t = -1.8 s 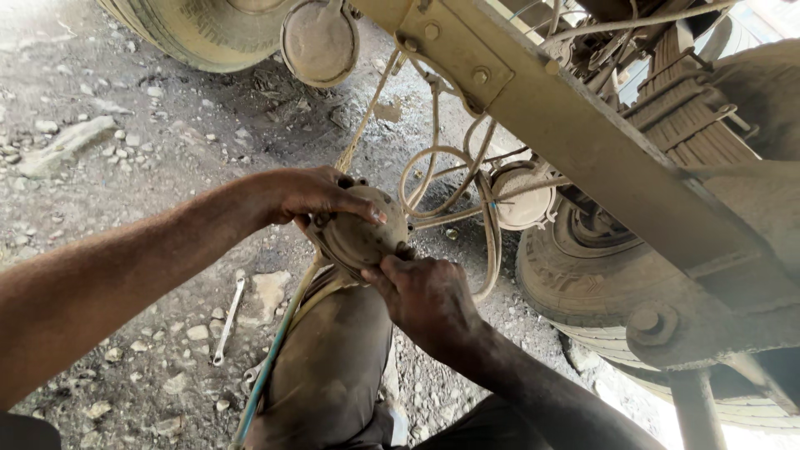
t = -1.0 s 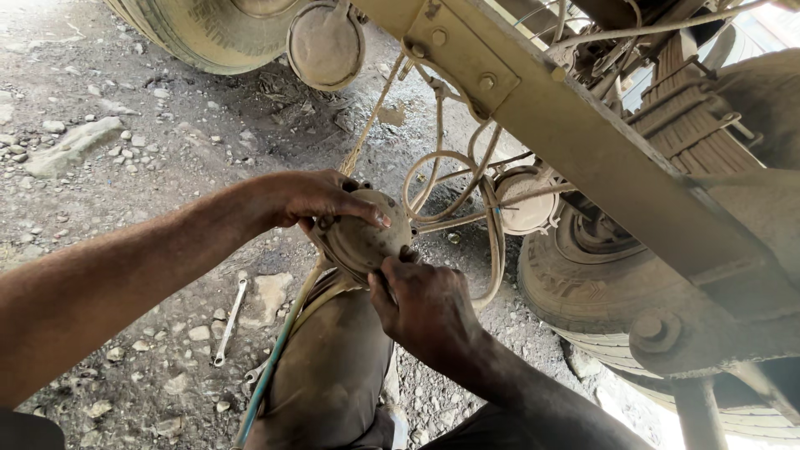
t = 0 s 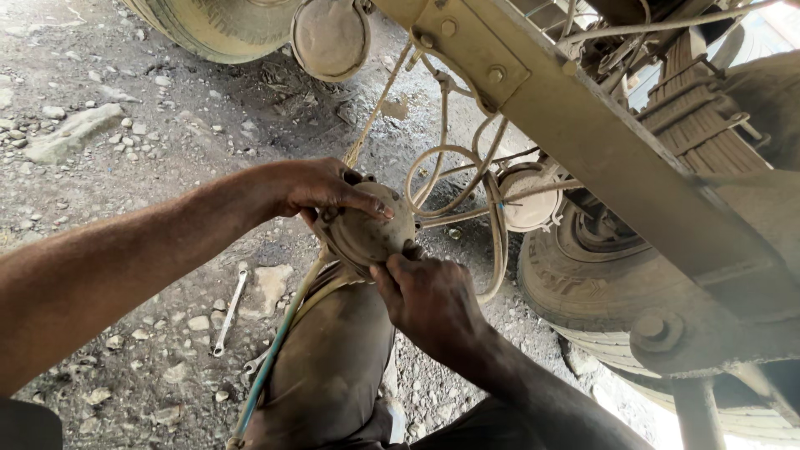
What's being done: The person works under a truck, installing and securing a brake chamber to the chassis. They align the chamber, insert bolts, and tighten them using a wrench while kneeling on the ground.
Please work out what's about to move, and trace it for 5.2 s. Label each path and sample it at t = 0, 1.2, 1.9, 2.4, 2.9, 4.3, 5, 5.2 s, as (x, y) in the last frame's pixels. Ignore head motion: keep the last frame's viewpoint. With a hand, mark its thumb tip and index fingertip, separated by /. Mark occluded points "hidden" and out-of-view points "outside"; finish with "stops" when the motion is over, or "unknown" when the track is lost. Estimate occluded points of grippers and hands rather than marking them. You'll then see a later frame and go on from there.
left hand: (380, 217)/(369, 212) (376, 218)/(367, 215) (378, 213)/(368, 213) (374, 214)/(368, 211) (375, 221)/(363, 215) (339, 216)/(342, 204) (337, 213)/(351, 202) (348, 219)/(340, 208)
right hand: (373, 272)/(393, 289) (377, 271)/(401, 290) (378, 271)/(397, 291) (361, 255)/(406, 207) (368, 243)/(367, 200) (370, 244)/(372, 197) stops

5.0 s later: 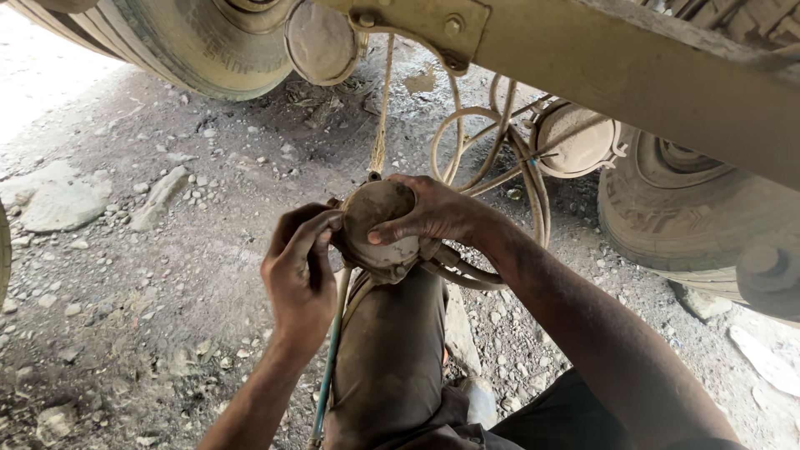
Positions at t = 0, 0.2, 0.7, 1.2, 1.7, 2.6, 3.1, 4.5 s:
left hand: (329, 227)/(339, 213) (343, 229)/(331, 221) (343, 228)/(331, 222) (344, 232)/(326, 220) (342, 234)/(325, 215) (328, 231)/(334, 214) (328, 232)/(333, 217) (327, 237)/(321, 219)

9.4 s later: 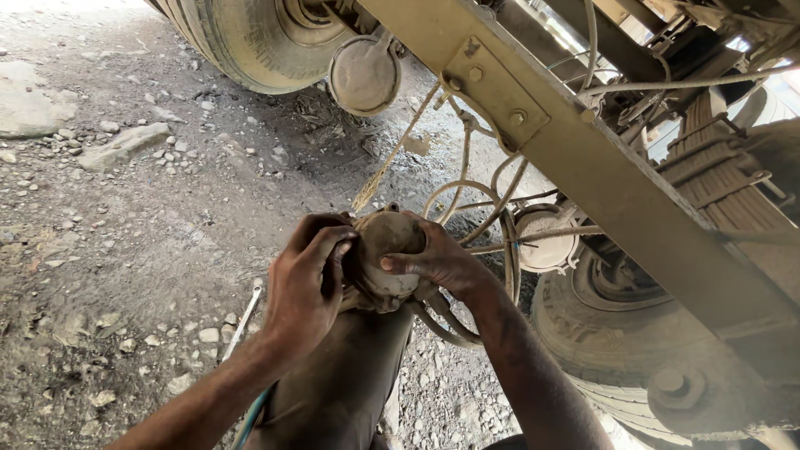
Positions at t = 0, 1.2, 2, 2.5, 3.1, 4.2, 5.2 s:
round metal brake valve with hoses: (388, 256) (385, 257) (384, 256) (383, 255) (383, 256) (383, 253) (413, 163)
hex-head mounting bolt: (588, 115) (588, 115) (588, 115) (588, 115) (588, 115) (588, 115) (579, 129)
left hand: (345, 249)/(352, 232) (344, 245)/(347, 226) (353, 254)/(338, 226) (346, 243)/(346, 227) (371, 249)/(332, 229) (377, 242)/(373, 226) (412, 129)/(404, 147)
right hand: (382, 269)/(380, 228) (382, 270)/(382, 223) (380, 269)/(379, 222) (381, 267)/(378, 224) (384, 270)/(383, 225) (390, 258)/(404, 204) (582, 139)/(576, 125)

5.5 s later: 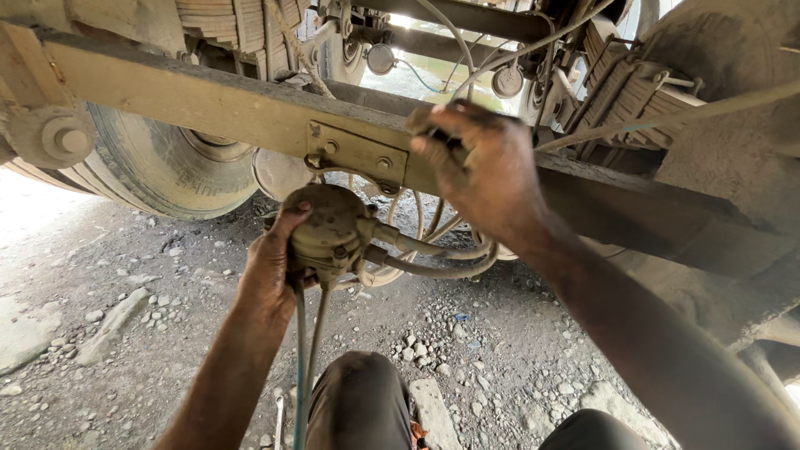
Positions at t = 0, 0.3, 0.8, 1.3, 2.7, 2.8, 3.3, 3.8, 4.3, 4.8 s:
round metal brake valve with hoses: (325, 229) (333, 235) (335, 234) (342, 236) (337, 234) (339, 232) (338, 232) (335, 226) stops
hex-head mounting bolt: (421, 125) (394, 174) (386, 183) (387, 177) (394, 181) (391, 179) (390, 183) (387, 184) stops
left hand: (303, 215)/(313, 221) (309, 220)/(324, 225) (310, 218)/(325, 222) (327, 233)/(296, 213) (316, 225)/(319, 212) (320, 223)/(313, 213) (315, 220)/(320, 214) (310, 213)/(315, 211) stops
right hand: (419, 133)/(415, 128) (398, 166)/(395, 152) (389, 179)/(393, 164) (391, 173)/(399, 156) (397, 178)/(403, 163) (397, 175)/(403, 162) (388, 182)/(401, 163) (385, 191)/(389, 174) (385, 193)/(389, 180) (394, 188)/(392, 181)

